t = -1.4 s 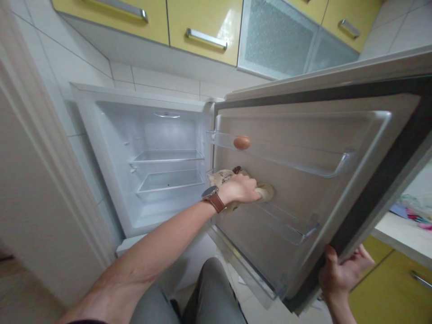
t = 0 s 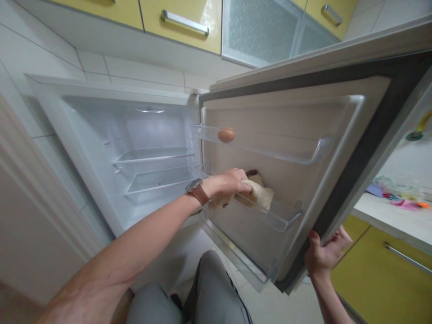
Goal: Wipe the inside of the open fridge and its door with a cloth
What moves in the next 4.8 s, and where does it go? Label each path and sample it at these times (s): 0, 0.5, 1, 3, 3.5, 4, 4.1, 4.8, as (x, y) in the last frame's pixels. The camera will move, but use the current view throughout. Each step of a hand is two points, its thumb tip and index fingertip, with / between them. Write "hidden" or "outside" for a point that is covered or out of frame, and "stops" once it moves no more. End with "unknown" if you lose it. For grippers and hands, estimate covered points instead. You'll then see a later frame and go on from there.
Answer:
beige patterned cloth: (255, 192) (218, 174) (231, 178) (240, 181) (282, 199) (265, 193) (255, 188) (235, 172)
left hand: (250, 190)/(240, 193) (215, 170)/(209, 175) (234, 182)/(231, 181) (252, 160)/(249, 173) (296, 201)/(287, 200) (252, 195)/(259, 196) (243, 189)/(249, 191) (238, 177)/(237, 179)
right hand: (310, 232)/(336, 222) (311, 230)/(334, 221) (311, 229)/(334, 221) (311, 229)/(335, 221) (311, 229)/(336, 221) (311, 230)/(337, 222) (311, 230)/(337, 222) (314, 222)/(331, 213)

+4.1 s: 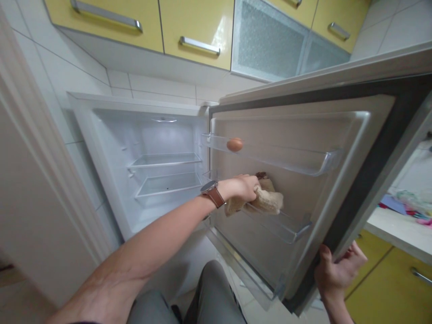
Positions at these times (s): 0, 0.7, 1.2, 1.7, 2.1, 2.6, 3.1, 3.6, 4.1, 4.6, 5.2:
beige patterned cloth: (261, 198) (242, 180) (287, 200) (249, 185) (241, 182) stops
left hand: (249, 198)/(255, 200) (244, 186)/(243, 187) (290, 210)/(289, 214) (241, 185)/(240, 188) (235, 183)/(234, 186) stops
right hand: (321, 245)/(351, 238) (324, 236)/(343, 229) stops

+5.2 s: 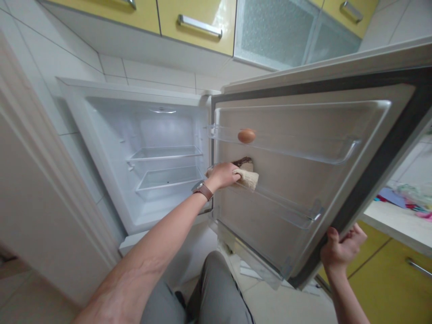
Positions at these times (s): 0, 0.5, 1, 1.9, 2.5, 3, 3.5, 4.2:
beige patterned cloth: (246, 176) (246, 175) (316, 212) (234, 183) (312, 218) (292, 208) (302, 210) (243, 180)
white fridge door with clear shelves: (290, 173) (288, 172) (282, 170) (284, 172) (279, 169) (275, 167) (271, 166) (264, 164)
left hand: (238, 176)/(238, 178) (240, 178)/(238, 180) (315, 241)/(333, 236) (224, 193)/(229, 195) (318, 238)/(329, 227) (338, 251)/(337, 239) (287, 229)/(298, 236) (239, 188)/(247, 180)

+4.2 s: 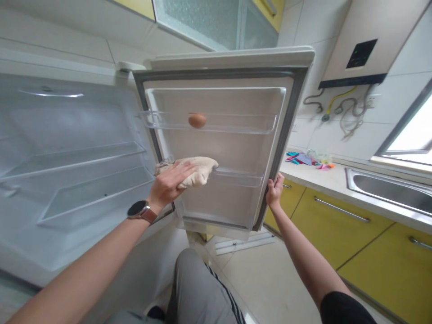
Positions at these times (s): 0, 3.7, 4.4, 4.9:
beige patterned cloth: (194, 171) (271, 155) (209, 147) (224, 158)
white fridge door with clear shelves: (216, 151) (219, 158) (220, 161) (218, 158)
left hand: (191, 181)/(198, 171) (206, 174)/(201, 180) (208, 173)/(205, 176) (204, 175)/(203, 175)
right hand: (270, 180)/(275, 173) (265, 172)/(261, 151) (207, 150)/(198, 147) unknown

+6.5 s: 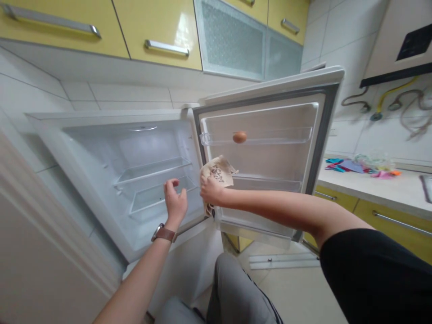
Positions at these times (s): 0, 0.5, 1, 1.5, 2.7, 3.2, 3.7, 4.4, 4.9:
beige patterned cloth: (217, 177) (284, 187) (293, 148) (304, 108) (210, 130) (246, 128) (263, 123) (221, 132) (237, 66)
brown egg: (240, 137) (240, 137) (240, 137) (240, 137) (240, 137) (269, 134) (291, 132) (284, 133) (279, 134)
left hand: (182, 189)/(179, 183) (215, 184)/(217, 177) (233, 180)/(231, 180) stops
right hand: (206, 194)/(206, 194) (293, 190)/(279, 192) unknown

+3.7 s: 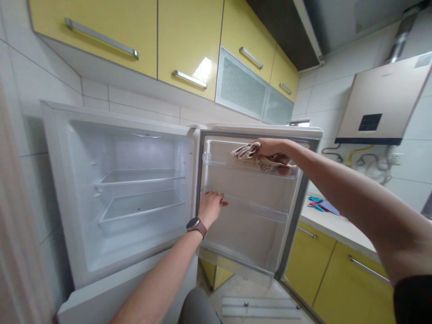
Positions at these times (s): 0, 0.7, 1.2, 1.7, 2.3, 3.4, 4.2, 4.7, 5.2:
beige patterned cloth: (261, 157) (223, 156) (247, 111) (251, 123) (257, 140) hidden (261, 161) (284, 156) (360, 134)
brown egg: (283, 169) (278, 169) (273, 168) (273, 168) (259, 168) hidden (232, 162) stops
right hand: (253, 159)/(251, 157) (218, 157)/(211, 154) (255, 100)/(252, 92) unknown

